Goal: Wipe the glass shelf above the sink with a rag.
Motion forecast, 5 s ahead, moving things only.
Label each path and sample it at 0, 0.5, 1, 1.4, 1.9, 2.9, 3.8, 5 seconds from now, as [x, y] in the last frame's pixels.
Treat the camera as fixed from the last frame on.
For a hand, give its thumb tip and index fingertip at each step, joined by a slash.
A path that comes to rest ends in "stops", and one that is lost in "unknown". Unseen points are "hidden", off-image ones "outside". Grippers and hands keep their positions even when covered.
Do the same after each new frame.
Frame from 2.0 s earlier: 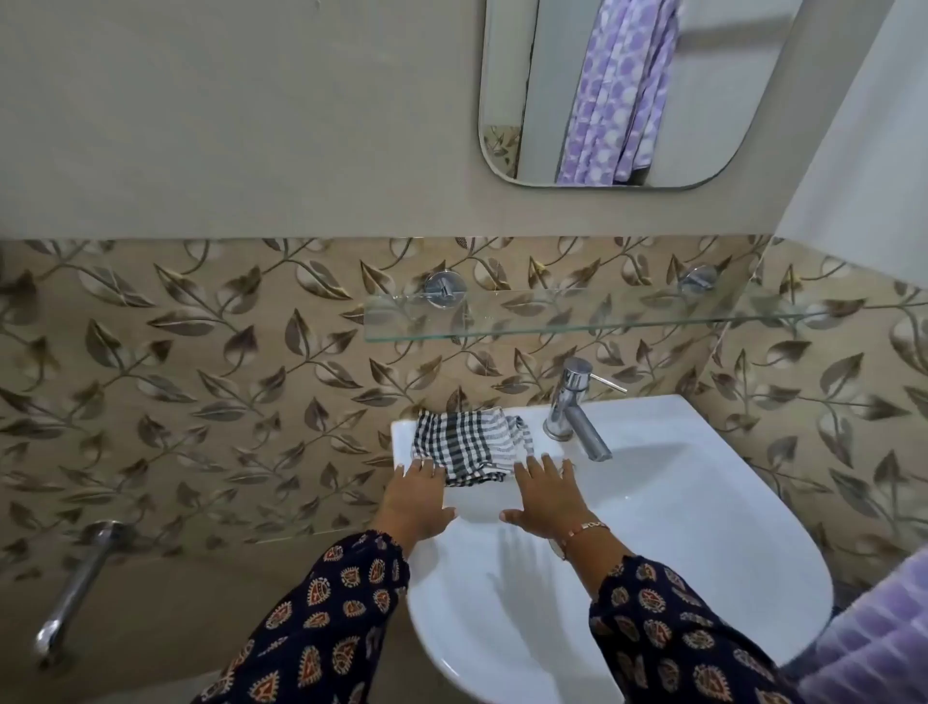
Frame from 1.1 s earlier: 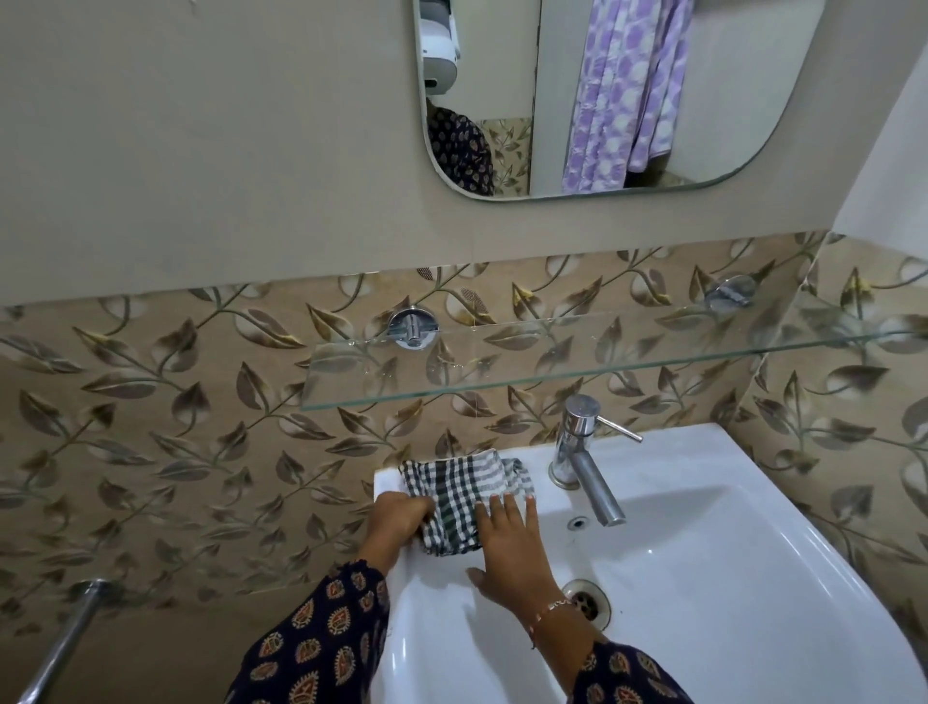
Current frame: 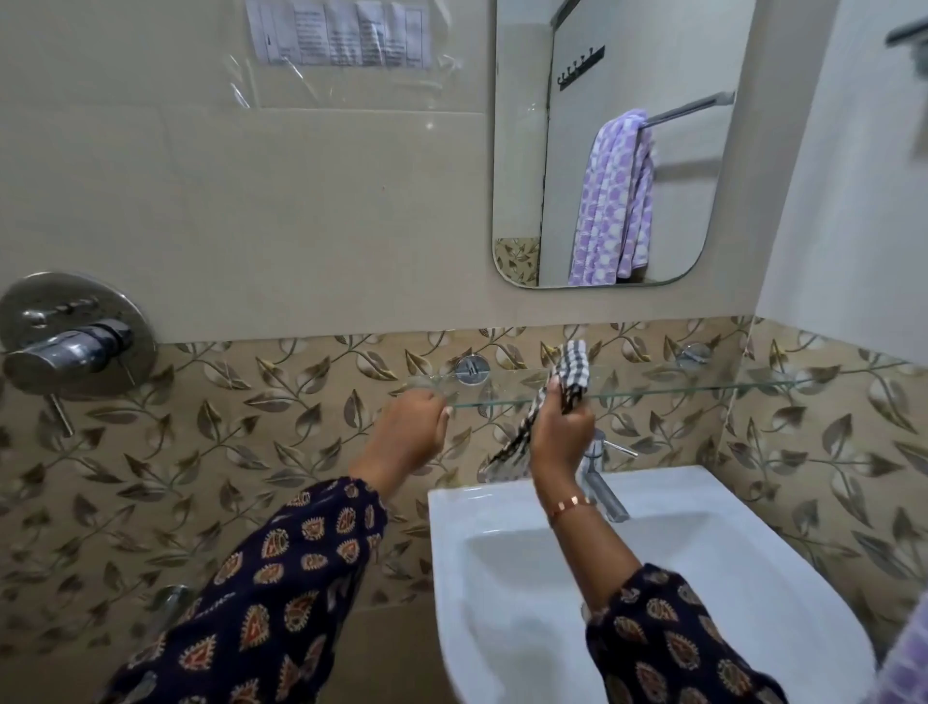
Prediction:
black and white checked rag: [545, 406] [562, 390] [500, 391] [497, 390] [496, 386] [486, 382] [565, 379] [573, 388]
left hand: [450, 401]/[446, 402] [432, 382]/[413, 363] [403, 378]/[385, 367] [371, 386]/[351, 386] [371, 385]/[351, 394] [406, 380]/[383, 375] [494, 371]/[479, 375] [510, 385]/[491, 379]
right hand: [554, 382]/[545, 385] [551, 385]/[547, 396] [442, 401]/[439, 391] [434, 381]/[445, 376] [436, 381]/[443, 381] [431, 390]/[425, 373] [514, 378]/[512, 366] [527, 397]/[517, 371]

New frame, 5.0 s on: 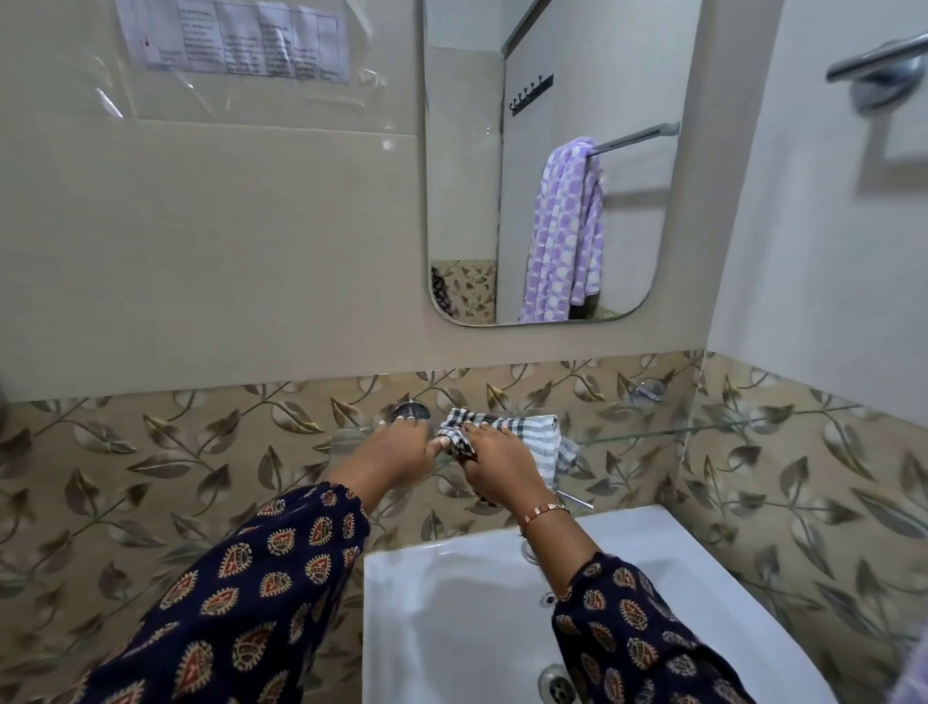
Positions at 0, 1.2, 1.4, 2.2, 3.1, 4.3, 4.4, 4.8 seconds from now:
black and white checked rag: [519, 440] [684, 414] [699, 414] [708, 421] [524, 433] [376, 452] [399, 458] [449, 500]
left hand: [446, 441]/[427, 431] [607, 411]/[582, 394] [609, 415]/[585, 396] [586, 412]/[562, 404] [433, 418]/[419, 422] [321, 439]/[324, 454] [319, 430]/[321, 449] [402, 388]/[439, 462]
right hand: [466, 453]/[457, 421] [634, 402]/[634, 391] [653, 402]/[657, 400] [664, 408]/[676, 401] [444, 426]/[462, 413] [374, 430]/[363, 445] [414, 422]/[383, 433] [399, 456]/[398, 429]

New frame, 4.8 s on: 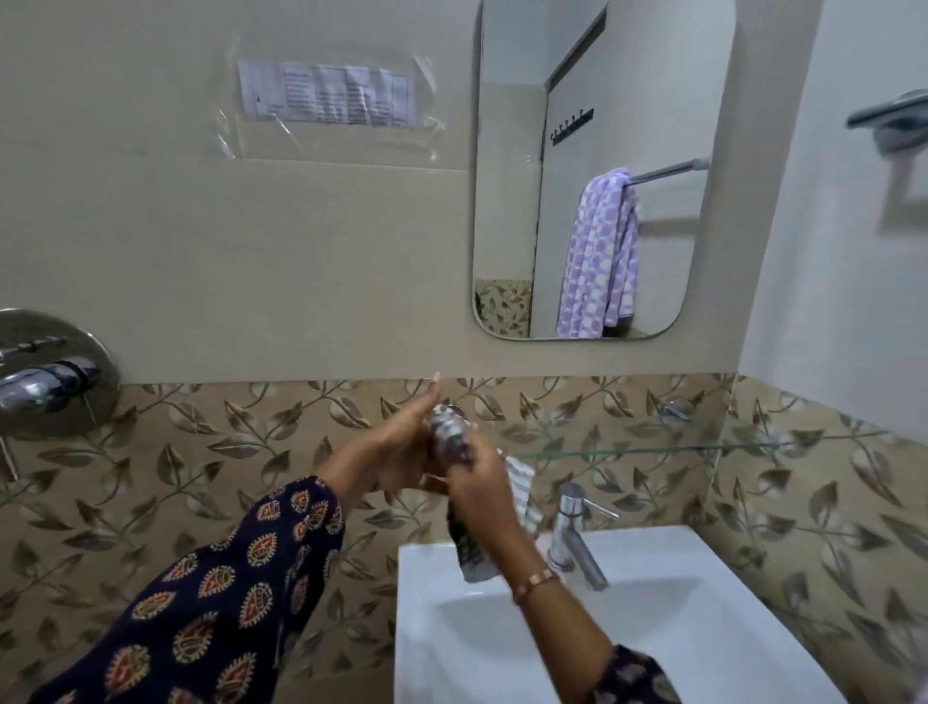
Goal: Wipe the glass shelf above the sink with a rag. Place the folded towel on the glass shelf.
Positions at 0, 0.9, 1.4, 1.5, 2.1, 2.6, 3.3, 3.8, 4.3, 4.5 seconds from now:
black and white checked rag: [486, 486] [506, 570] [519, 622] [526, 630] [565, 658] [527, 610] [443, 583] [447, 542] [440, 541] [440, 541]
left hand: [449, 386]/[478, 453] [463, 504]/[454, 513] [496, 541]/[484, 517] [494, 551]/[491, 513] [512, 554]/[496, 538] [497, 530]/[510, 490] [416, 553]/[402, 565] [418, 544]/[407, 532] [439, 602]/[433, 603] [448, 600]/[434, 593]
right hand: [445, 444]/[444, 422] [529, 532]/[522, 546] [526, 598]/[498, 601] [535, 596]/[504, 595] [544, 591]/[520, 592] [493, 615]/[443, 615] [477, 585]/[481, 598] [489, 550]/[498, 555] [463, 592]/[479, 613] [473, 604]/[492, 612]

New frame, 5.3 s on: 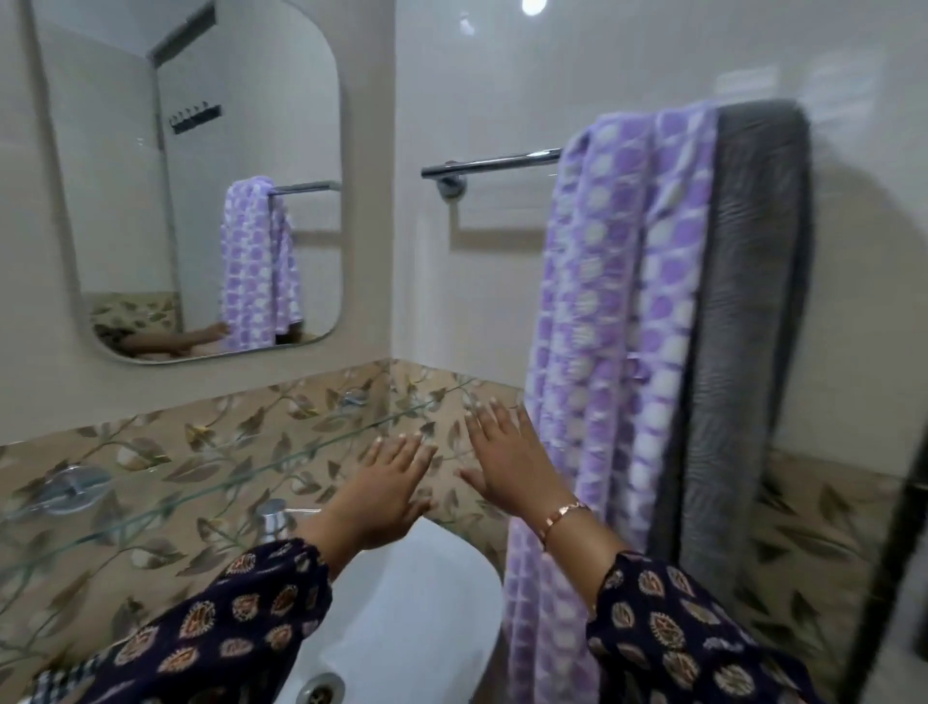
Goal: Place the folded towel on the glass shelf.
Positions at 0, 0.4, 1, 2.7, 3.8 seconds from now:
purple and white dotted towel: [609, 377] [609, 377] [587, 311] [565, 305] [701, 476]
left hand: [450, 496]/[440, 430] [541, 382]/[533, 327] [588, 230]/[557, 233] [531, 224]/[540, 273] [605, 432]/[590, 452]
right hand: [466, 482]/[484, 430] [549, 362]/[571, 300] [602, 256]/[629, 223] [596, 284]/[607, 278] [741, 504]/[745, 497]

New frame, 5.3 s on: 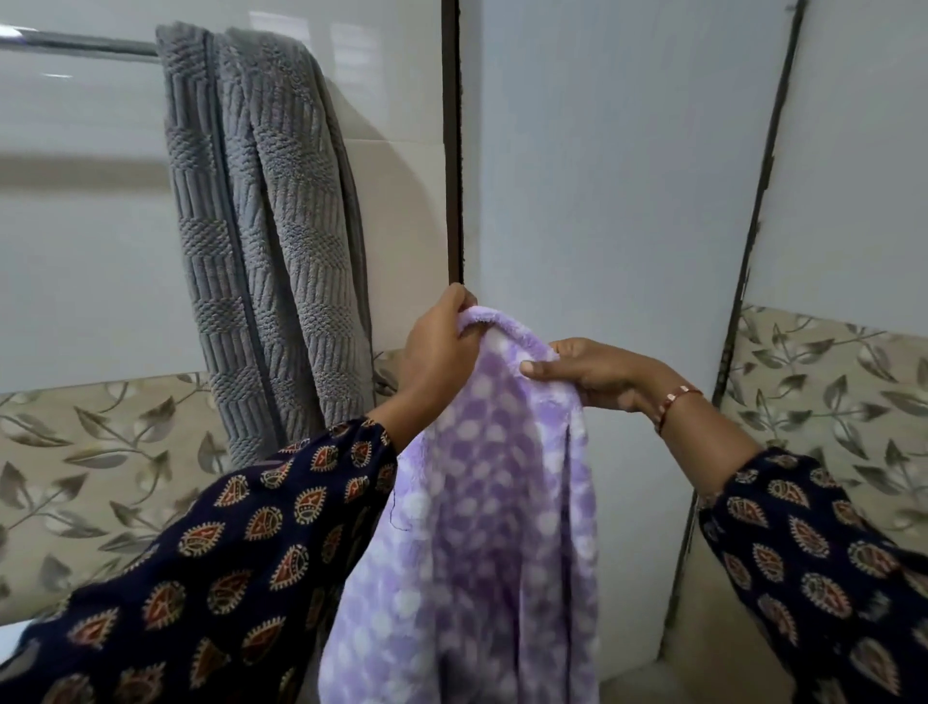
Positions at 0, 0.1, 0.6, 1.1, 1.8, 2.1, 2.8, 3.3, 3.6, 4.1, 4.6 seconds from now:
purple and white dotted towel: [478, 515] [480, 510] [509, 488] [512, 498] [500, 497] [493, 543] [533, 546] [513, 530] [533, 559] [524, 551] [502, 552]
left hand: [477, 316]/[472, 315] [465, 307]/[458, 305] [411, 430]/[378, 438] [433, 360]/[414, 359] [487, 293]/[476, 296] [529, 395]/[530, 372] [542, 411]/[542, 399] [468, 351]/[466, 345] [535, 423]/[521, 424] [504, 397]/[500, 375] [491, 402]/[489, 410]
right hand: [518, 377]/[520, 392] [523, 383]/[537, 401] [612, 251]/[644, 268] [565, 312]/[604, 320] [545, 430]/[557, 448] [506, 380]/[531, 389] [528, 403]/[535, 400] [585, 453]/[588, 454] [518, 403]/[519, 396] [580, 447]/[594, 455] [592, 456]/[610, 464]

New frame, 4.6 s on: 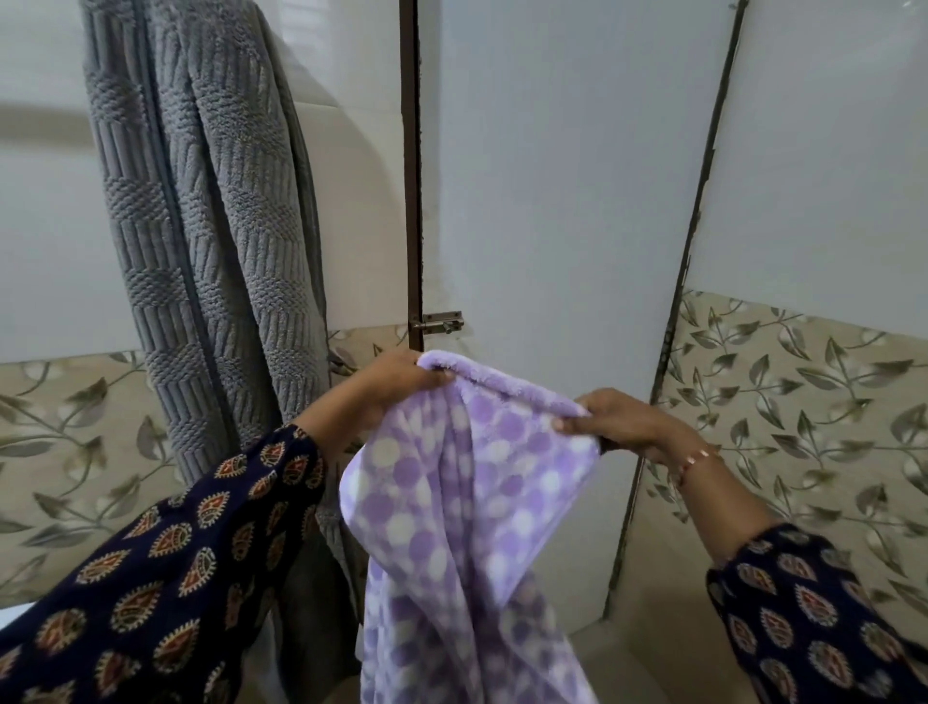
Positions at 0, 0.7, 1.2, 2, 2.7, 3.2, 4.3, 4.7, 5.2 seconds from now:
purple and white dotted towel: [461, 523] [476, 514] [465, 532] [414, 540] [392, 500] [387, 476] [368, 555] [415, 541] [359, 519]
left hand: [451, 378]/[449, 386] [439, 416]/[416, 432] [448, 361]/[460, 384] [427, 398]/[443, 405] [430, 314]/[429, 336] [334, 234]/[352, 252] [380, 386]/[363, 377] [397, 402]/[377, 417] [290, 370]/[290, 385]
right hand: [547, 429]/[564, 436] [481, 390]/[492, 391] [437, 362]/[465, 367] [435, 398]/[438, 401] [445, 428]/[424, 399] [460, 519]/[449, 521] [415, 440]/[401, 449] [414, 441]/[421, 422] [481, 441]/[481, 436]

